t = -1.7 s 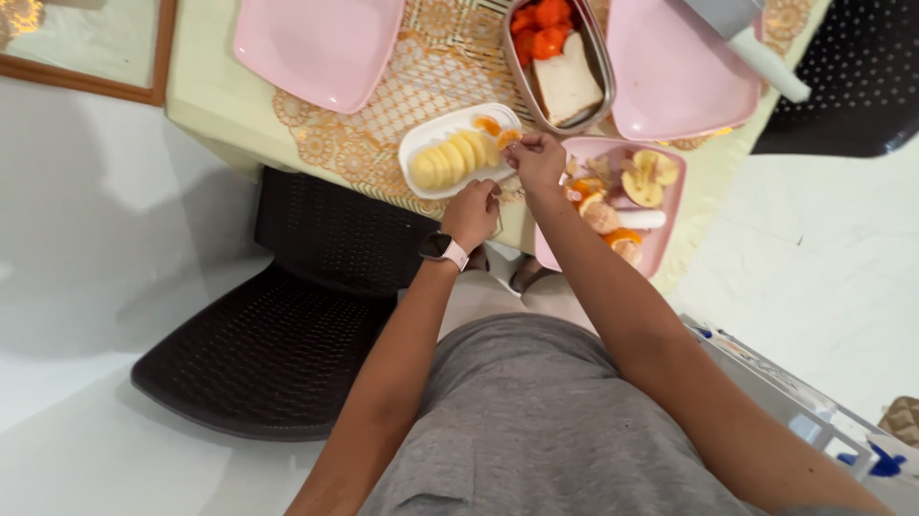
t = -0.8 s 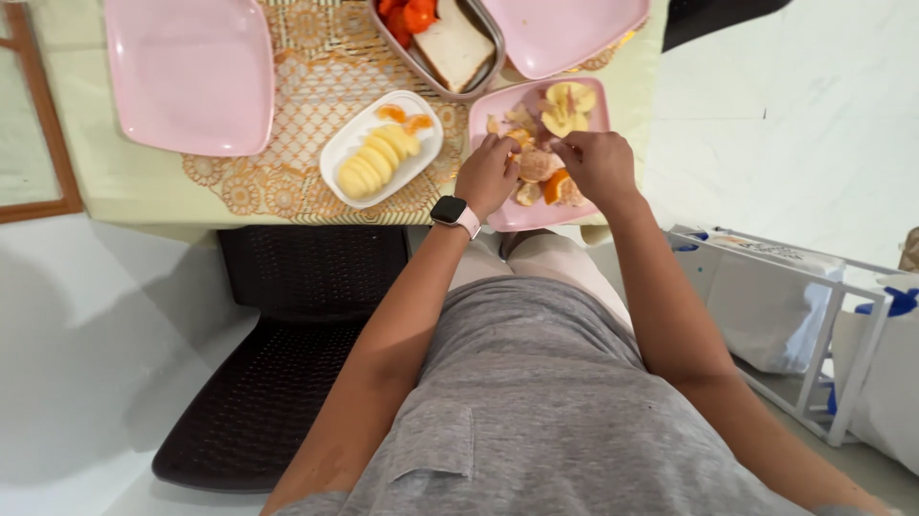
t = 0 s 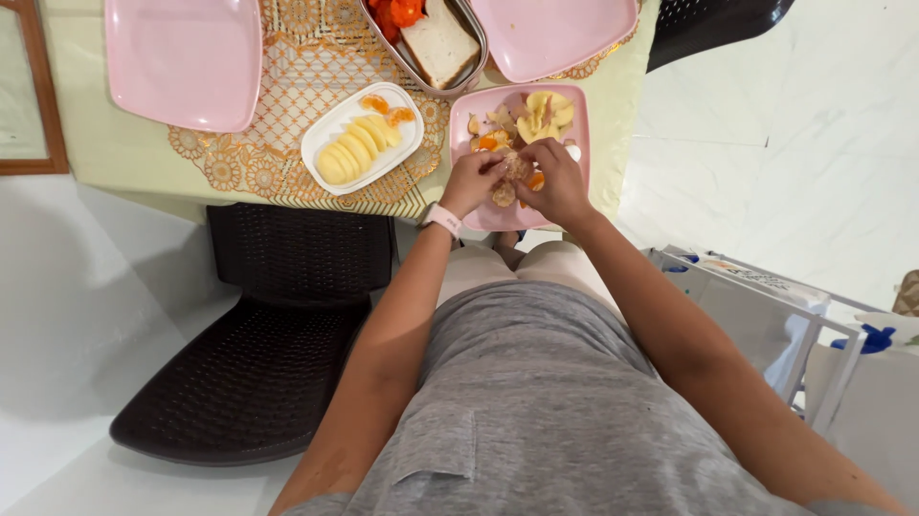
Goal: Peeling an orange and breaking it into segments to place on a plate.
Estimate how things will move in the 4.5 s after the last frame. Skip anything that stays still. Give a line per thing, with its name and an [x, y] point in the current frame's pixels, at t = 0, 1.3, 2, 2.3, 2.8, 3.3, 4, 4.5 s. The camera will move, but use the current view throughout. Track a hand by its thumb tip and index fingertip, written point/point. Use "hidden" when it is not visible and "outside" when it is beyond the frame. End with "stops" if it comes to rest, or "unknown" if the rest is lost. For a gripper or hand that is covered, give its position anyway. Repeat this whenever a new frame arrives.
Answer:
peeled orange segment: [507, 158] [498, 148] [502, 128] [505, 122] [511, 119] [506, 112] [521, 117] [493, 108]
left hand: [507, 166]/[507, 160] [488, 151]/[492, 142] [501, 141]/[493, 130] [499, 131]/[494, 124] [498, 127]/[498, 122] [493, 119]/[492, 116] [516, 125]/[519, 117] [495, 119]/[493, 107]
right hand: [516, 184]/[522, 155] [508, 157]/[506, 137] [517, 131]/[516, 129] [520, 123]/[519, 130] [526, 127]/[522, 136] [522, 134]/[521, 137] [533, 127]/[527, 131] [528, 151]/[531, 148]

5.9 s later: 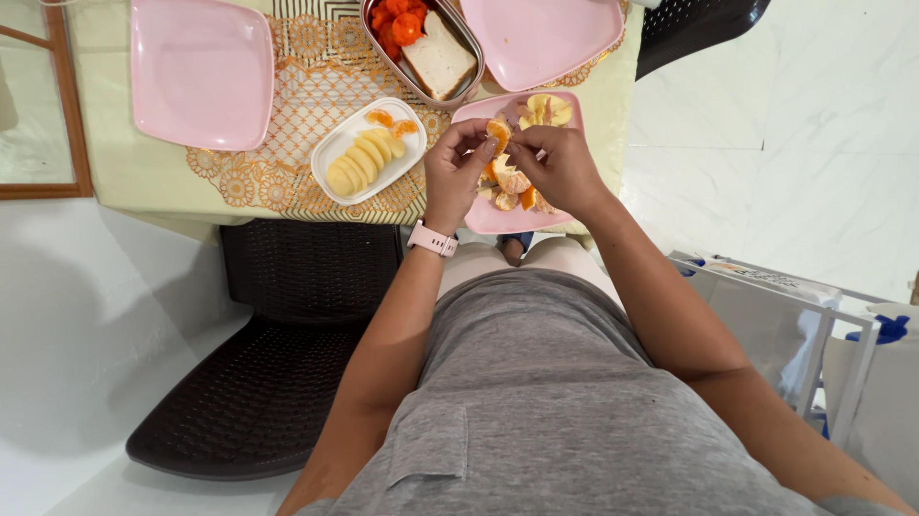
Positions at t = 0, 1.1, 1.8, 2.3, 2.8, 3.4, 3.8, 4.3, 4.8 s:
peeled orange segment: [498, 132] [495, 131] [498, 127] [502, 129] [507, 137] [507, 139] [503, 136] [469, 146] [378, 132]
left hand: [495, 143]/[492, 126] [491, 139]/[485, 136] [493, 136]/[481, 130] [494, 139]/[486, 131] [492, 142]/[494, 133] [506, 148]/[510, 137] [499, 147]/[503, 137] [471, 154]/[471, 151] [411, 141]/[404, 129]
right hand: [511, 149]/[508, 146] [511, 144]/[517, 144] [510, 147]/[513, 141] [518, 146]/[520, 142] [528, 141]/[529, 135] [523, 143]/[522, 135] [527, 139]/[523, 128] [504, 144]/[506, 155] [447, 137]/[447, 121]

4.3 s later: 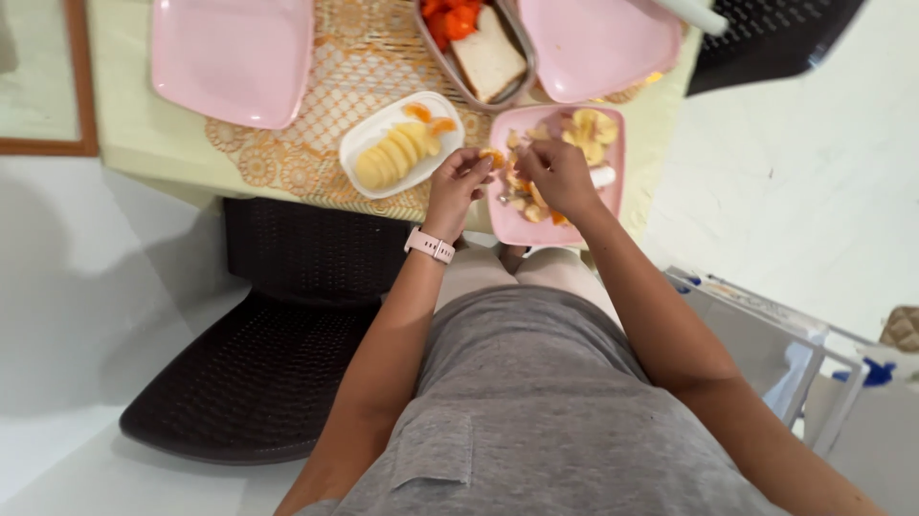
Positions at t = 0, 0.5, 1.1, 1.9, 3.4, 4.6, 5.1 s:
peeled orange segment: [492, 158] [384, 125] [391, 110] [412, 157] stops
orange segment with white pith: hidden hidden hidden hidden [514, 194] [527, 178] [523, 164]
partly segmented orange half: [542, 195] [542, 195] [542, 195] [542, 195] [546, 224] [553, 243] [553, 243]
left hand: [487, 161]/[487, 158] [427, 140]/[421, 127] [417, 132]/[422, 124] [485, 173]/[486, 164] [506, 191]/[519, 191] [515, 175]/[522, 172] [524, 175]/[520, 157]
right hand: [521, 155]/[521, 165] [463, 139]/[465, 124] [461, 127]/[459, 110] [577, 157]/[579, 150] [541, 218]/[542, 197] [542, 192]/[544, 195] [568, 180]/[566, 185]

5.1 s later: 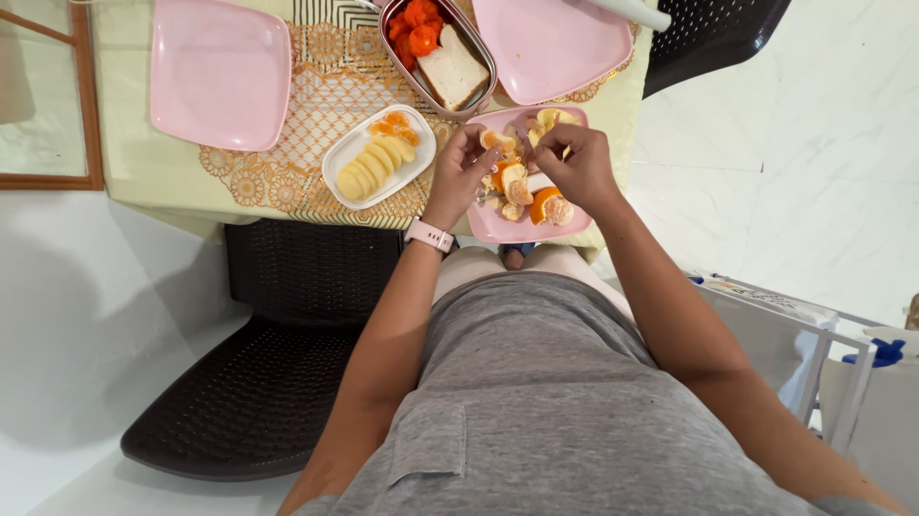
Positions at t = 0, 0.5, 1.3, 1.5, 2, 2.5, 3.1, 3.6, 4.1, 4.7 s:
orange segment with white pith: [497, 140] [503, 147] [508, 147] [509, 148] [495, 144] [502, 151] [500, 152] [521, 137] [529, 142] [518, 149]
left hand: [498, 150]/[493, 134] [504, 158]/[502, 137] [505, 159]/[506, 140] [506, 161]/[508, 141] [496, 152]/[495, 137] [498, 155]/[493, 140] [491, 157]/[490, 144] [502, 184]/[499, 187] [503, 176]/[501, 175] [509, 157]/[511, 142]
right hand: [539, 150]/[538, 156] [528, 150]/[521, 136] [534, 146]/[533, 140] [522, 155]/[518, 145] [530, 149]/[533, 146] [505, 165]/[505, 142] [506, 165]/[508, 152] [524, 146]/[521, 142] [544, 138]/[534, 132] [533, 145]/[526, 140]

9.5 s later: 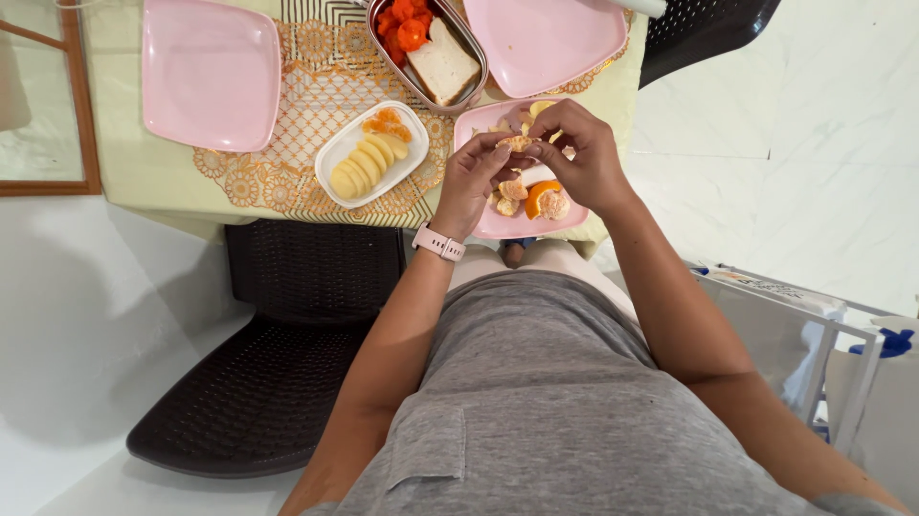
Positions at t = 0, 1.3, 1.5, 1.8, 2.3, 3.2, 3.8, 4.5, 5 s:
orange segment with white pith: [517, 143] [518, 144] [519, 145] [516, 146] [515, 147] [519, 148] [508, 153] [505, 158] [503, 144]
left hand: [504, 147]/[515, 138] [511, 146]/[512, 156] [510, 148]/[510, 156] [500, 150]/[507, 147] [503, 152]/[509, 150] [510, 154]/[514, 151] [498, 158]/[506, 148] [502, 165]/[501, 154] [493, 154]/[494, 147]
right hand: [529, 147]/[537, 136] [529, 145]/[532, 139] [530, 145]/[536, 141] [534, 146]/[538, 144] [533, 151]/[531, 148] [534, 153]/[536, 147] [529, 162]/[536, 163] [515, 164]/[513, 145] [525, 162]/[529, 160]

